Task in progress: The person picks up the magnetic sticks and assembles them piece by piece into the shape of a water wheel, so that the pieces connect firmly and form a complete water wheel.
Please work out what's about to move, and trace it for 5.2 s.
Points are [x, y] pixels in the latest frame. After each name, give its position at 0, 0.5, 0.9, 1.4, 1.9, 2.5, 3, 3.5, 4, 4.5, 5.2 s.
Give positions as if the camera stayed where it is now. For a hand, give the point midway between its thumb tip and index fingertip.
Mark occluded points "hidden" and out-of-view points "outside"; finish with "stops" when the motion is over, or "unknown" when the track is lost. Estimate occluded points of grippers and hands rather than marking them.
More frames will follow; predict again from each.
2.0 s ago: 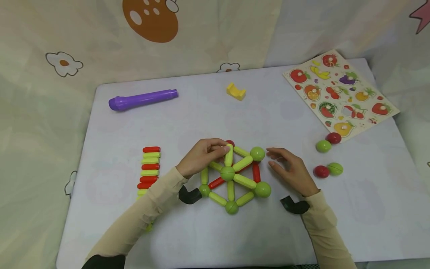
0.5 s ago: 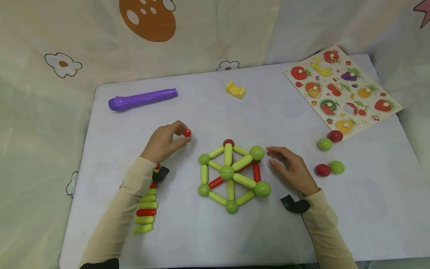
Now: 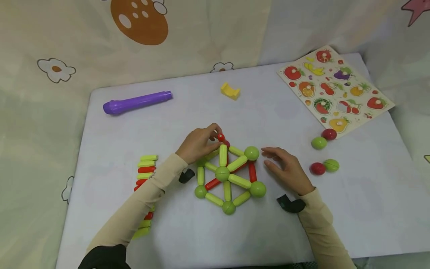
magnetic water wheel assembly: [227, 178] [227, 178] [227, 178] [227, 178] [227, 178] [227, 178] [227, 173] [224, 151] [223, 148] stops
green magnetic stick: [223, 155] [223, 155] [223, 155] [223, 155] [223, 155] [223, 155] [226, 153] [218, 131] [213, 129] stops
red magnetic stick: [222, 139] [223, 140] [222, 140] hidden hidden hidden hidden [216, 123] [207, 122] stops
red magnetic ball: [317, 169] [317, 168] [287, 152] [225, 135] [223, 139] [224, 138] [228, 135] [217, 116] [208, 114] stops
left hand: [223, 141] [224, 142] [224, 142] [224, 141] [224, 141] [203, 157] [209, 182] [208, 165] [209, 168] [211, 165] [216, 164]
right hand: [266, 157] [315, 159] [285, 154] [224, 136] [223, 135] [252, 155] [253, 160] [258, 134] [266, 155] [263, 160] [241, 175]

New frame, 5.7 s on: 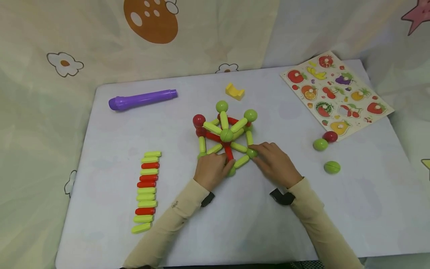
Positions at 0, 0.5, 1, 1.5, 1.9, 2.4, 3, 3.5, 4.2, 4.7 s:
magnetic water wheel assembly: [226, 140] [229, 141] [228, 140] [229, 140] [231, 141] [237, 138] stops
green magnetic stick: [212, 128] [214, 133] [214, 133] [214, 133] [217, 137] [224, 138] stops
red magnetic stick: [200, 129] [199, 137] [199, 137] [199, 138] [202, 144] [208, 150] [205, 153] hidden hidden hidden
red magnetic ball: [199, 120] [198, 130] [198, 131] [198, 131] [201, 136] [208, 143] [211, 148] stops
left hand: [231, 167] [232, 169] [227, 169] [237, 160] [242, 161] [244, 163] [225, 171] [215, 148] [214, 149] [213, 153]
right hand: [253, 154] [256, 153] [240, 168] [242, 170] [249, 171] [260, 162] [261, 155] stops

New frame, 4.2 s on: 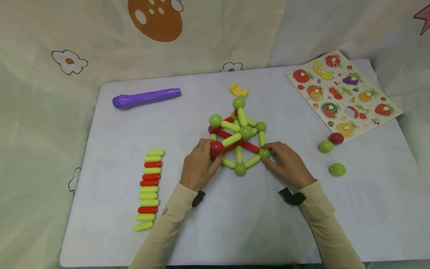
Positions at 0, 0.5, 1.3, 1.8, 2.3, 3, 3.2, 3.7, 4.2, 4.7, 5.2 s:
green magnetic stick: [232, 140] [230, 141] [225, 142] stops
red magnetic ball: [216, 148] [215, 150] [210, 151] stops
green magnetic stick: [155, 153] [155, 153] [155, 153] [155, 153] [158, 153] [218, 170] [233, 172] [241, 151] stops
green magnetic stick: [153, 158] [153, 158] [153, 158] [153, 158] [153, 158] [153, 158] [153, 158] [153, 158] [152, 158] [159, 150] [238, 190]
left hand: [217, 149] [216, 154] [218, 154] [215, 155] [161, 153] [215, 168] [234, 173] [199, 155] [155, 154] [168, 152] [241, 181]
right hand: [265, 155] [263, 155] [241, 136] [238, 136] [264, 142] [243, 173] [236, 176] [244, 151] [255, 148] [266, 154] [233, 192]

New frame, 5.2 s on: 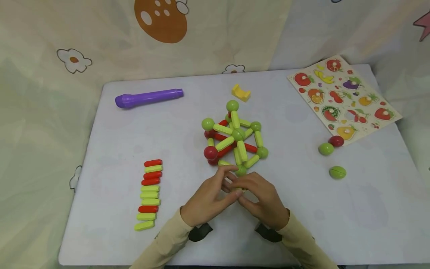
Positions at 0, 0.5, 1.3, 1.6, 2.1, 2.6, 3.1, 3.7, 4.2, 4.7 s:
green magnetic stick: [240, 190] [252, 172] [243, 170] [244, 170] [244, 169] hidden hidden hidden hidden hidden
green magnetic ball: [337, 173] [337, 173] [337, 173] [337, 173] [331, 168] [246, 167] [245, 167] stops
left hand: [242, 182] [239, 181] [243, 172] [246, 173] [249, 172] [245, 172] [244, 171] [243, 171] [190, 173] [157, 156]
right hand: [235, 192] [248, 173] [243, 171] [274, 158] [328, 166] [247, 171] [246, 167] [244, 167] [270, 157] [273, 155]

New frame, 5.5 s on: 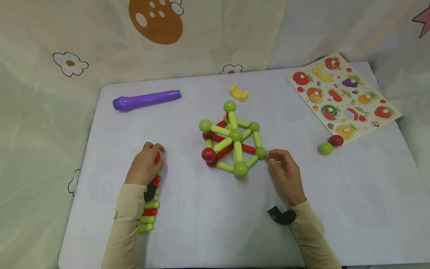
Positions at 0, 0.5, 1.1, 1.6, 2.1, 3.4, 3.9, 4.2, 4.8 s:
red magnetic stick: [158, 157] [226, 183] [257, 146] [253, 140] stops
green magnetic stick: [150, 172] [150, 172] [150, 172] [150, 172] [150, 172] [230, 187] [273, 151] [264, 150] [265, 150]
left hand: [162, 155] [225, 182] [221, 155] [219, 151] [219, 151] [231, 182] [218, 162] [216, 153] [217, 152]
right hand: [273, 156] [241, 189] [260, 149] [256, 142] [257, 141] [237, 190] [273, 154] [265, 152] [281, 147]

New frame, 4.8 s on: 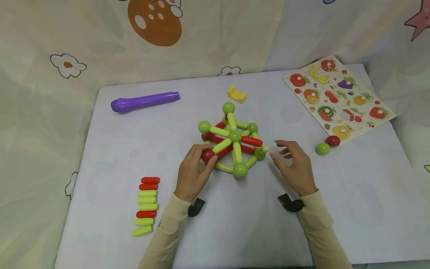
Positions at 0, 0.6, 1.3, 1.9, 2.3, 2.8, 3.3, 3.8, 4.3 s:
magnetic water wheel assembly: [233, 142] [233, 142] [233, 142] [233, 142] [224, 154] [218, 159] stops
green magnetic stick: [222, 146] [222, 146] [222, 146] [222, 146] [208, 152] [201, 153] stops
red magnetic stick: hidden hidden hidden [210, 163] [194, 159] [187, 158] stops
red magnetic ball: [208, 155] [208, 155] [208, 155] [208, 155] [191, 153] [184, 151] stops
green magnetic stick: [237, 152] [237, 152] [237, 152] [237, 153] [219, 166] [207, 168] stops
green magnetic ball: [240, 170] [240, 170] [240, 170] [240, 170] [213, 182] [196, 184] stops
red magnetic stick: [252, 141] [252, 141] [252, 141] [252, 141] [236, 162] [226, 171] stops
green magnetic ball: [322, 149] [299, 148] [269, 146] [269, 147] [250, 175] [235, 187] stops
red magnetic stick: [150, 180] [150, 180] [150, 180] [153, 180] [169, 163] [209, 179] [243, 165] [235, 159] [235, 159]
left hand: [217, 153] [219, 152] [210, 151] [156, 176] [176, 161] [218, 181] [213, 164] [191, 149] [154, 184]
right hand: [279, 148] [301, 148] [274, 146] [264, 158] [248, 182] [241, 179] [244, 167] [237, 162] [253, 152]

